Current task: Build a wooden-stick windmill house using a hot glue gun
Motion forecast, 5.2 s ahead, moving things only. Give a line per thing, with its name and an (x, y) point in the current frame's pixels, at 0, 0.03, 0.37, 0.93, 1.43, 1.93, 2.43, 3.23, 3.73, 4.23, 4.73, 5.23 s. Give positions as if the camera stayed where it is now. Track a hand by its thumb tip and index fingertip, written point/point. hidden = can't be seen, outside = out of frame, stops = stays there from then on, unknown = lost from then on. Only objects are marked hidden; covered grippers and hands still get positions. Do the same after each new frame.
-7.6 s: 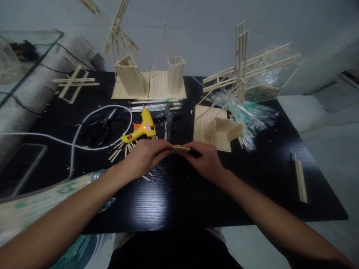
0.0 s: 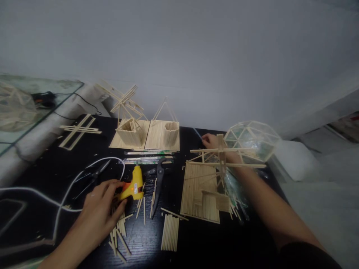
small panel of glued wooden sticks: (171, 232) (171, 232) (171, 232) (171, 232) (171, 232) (171, 232) (171, 232) (171, 232) (171, 232) (171, 230) (172, 229) (172, 221)
yellow hot glue gun: (134, 186) (134, 186) (135, 186) (128, 173) (129, 175) (129, 173) (127, 171) (131, 174) (132, 174) (156, 175) (145, 182) (127, 198)
long translucent glue stick: (200, 135) (203, 135) (229, 121) hidden outside outside outside outside outside (53, 145) (53, 147) (62, 183)
left hand: (124, 198)/(125, 185) (124, 198)/(125, 185) (125, 195)/(129, 183) (129, 184)/(126, 173) (129, 188)/(129, 175) (129, 187)/(129, 175) (125, 185)/(125, 170) (125, 189)/(126, 174) (131, 187)/(134, 177) (160, 184)/(151, 193) (144, 194)/(134, 203) (128, 210)/(124, 218)
right hand: (202, 140)/(201, 141) (202, 139)/(201, 139) (227, 112)/(227, 116) outside/(315, 186) (140, 253)/(139, 258) (141, 248)/(141, 253) (151, 243)/(150, 251) (125, 264)/outside outside (174, 245)/(175, 223) (169, 248)/(174, 219) (170, 226)/(173, 207)

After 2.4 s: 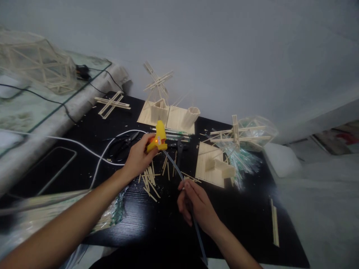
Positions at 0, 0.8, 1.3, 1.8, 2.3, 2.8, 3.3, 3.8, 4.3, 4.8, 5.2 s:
small panel of glued wooden sticks: (190, 184) (190, 184) (190, 184) (188, 187) (187, 187) (192, 177) (193, 178) (193, 176) (194, 176) (193, 178) (192, 179)
yellow hot glue gun: (159, 138) (163, 141) (163, 141) (185, 143) (180, 145) (163, 156) (166, 163) stops
long translucent glue stick: (189, 198) (172, 202) (157, 201) (131, 101) (132, 102) (123, 132) (135, 137) (137, 137) (135, 136) stops
left hand: (159, 148)/(158, 137) (160, 150)/(159, 140) (165, 149)/(164, 144) (189, 147)/(181, 154) (181, 151)/(169, 158) (165, 162)/(158, 171) (165, 167)/(160, 177) (166, 169)/(158, 179) (166, 170)/(155, 181) (166, 171)/(156, 180) (165, 170)/(151, 181)
right hand: (185, 181)/(180, 190) (170, 189)/(164, 199) (166, 189)/(154, 192) (191, 196)/(191, 183) (185, 199)/(189, 181) (193, 178)/(193, 169) (193, 178)/(192, 174) (195, 179)/(193, 173) (195, 179)/(192, 173) (194, 181)/(192, 175) (193, 182)/(191, 176)

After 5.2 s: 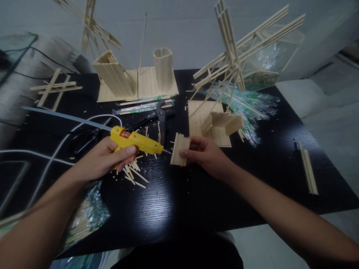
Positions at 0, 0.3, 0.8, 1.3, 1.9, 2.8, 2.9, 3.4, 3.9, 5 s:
small panel of glued wooden sticks: (180, 150) (178, 153) (177, 158) (177, 159) (178, 155) (177, 152) (177, 153) (175, 155) (175, 156) (176, 152)
yellow hot glue gun: (134, 141) (132, 140) (131, 138) (129, 136) (118, 121) (119, 126) stops
long translucent glue stick: (66, 116) (64, 117) (59, 118) (55, 119) (33, 120) (66, 133) stops
short wooden stick: hidden hidden hidden hidden hidden hidden hidden (161, 157) (165, 157) (167, 152)
left hand: (135, 149)/(124, 168) (136, 147)/(126, 166) (135, 145)/(123, 166) (135, 142)/(123, 163) (126, 131)/(120, 138) (138, 156)/(136, 158) (139, 153)/(137, 157) (164, 149)/(161, 154) (167, 149)/(164, 153) (166, 153)/(167, 151)
right hand: (180, 153)/(179, 146) (179, 158)/(177, 148) (177, 163)/(175, 152) (177, 165)/(175, 154) (178, 158)/(178, 149) (178, 156)/(177, 149) (177, 156)/(177, 148) (175, 160)/(175, 151) (174, 161)/(174, 152) (175, 155)/(175, 151)

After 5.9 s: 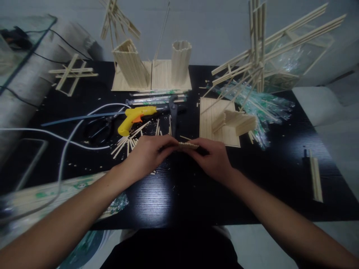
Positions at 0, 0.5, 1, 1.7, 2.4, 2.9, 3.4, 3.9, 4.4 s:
small panel of glued wooden sticks: (187, 146) (187, 146) (190, 144) (195, 140) (192, 144) (190, 145) (189, 146) stops
left hand: (177, 148)/(179, 147) (176, 147)/(178, 147) (178, 149)/(180, 147) (167, 137)/(166, 141) (143, 113)/(138, 133) (180, 148)/(180, 145) (178, 149)/(181, 145) (180, 146)/(182, 145) (180, 145)/(183, 143)
right hand: (183, 149)/(182, 147) (183, 150)/(182, 148) (186, 147)/(187, 143) (192, 140)/(192, 135) (189, 145)/(190, 142) (188, 149)/(189, 143) (185, 149)/(184, 147) (184, 148)/(182, 146) (184, 148)/(182, 145)

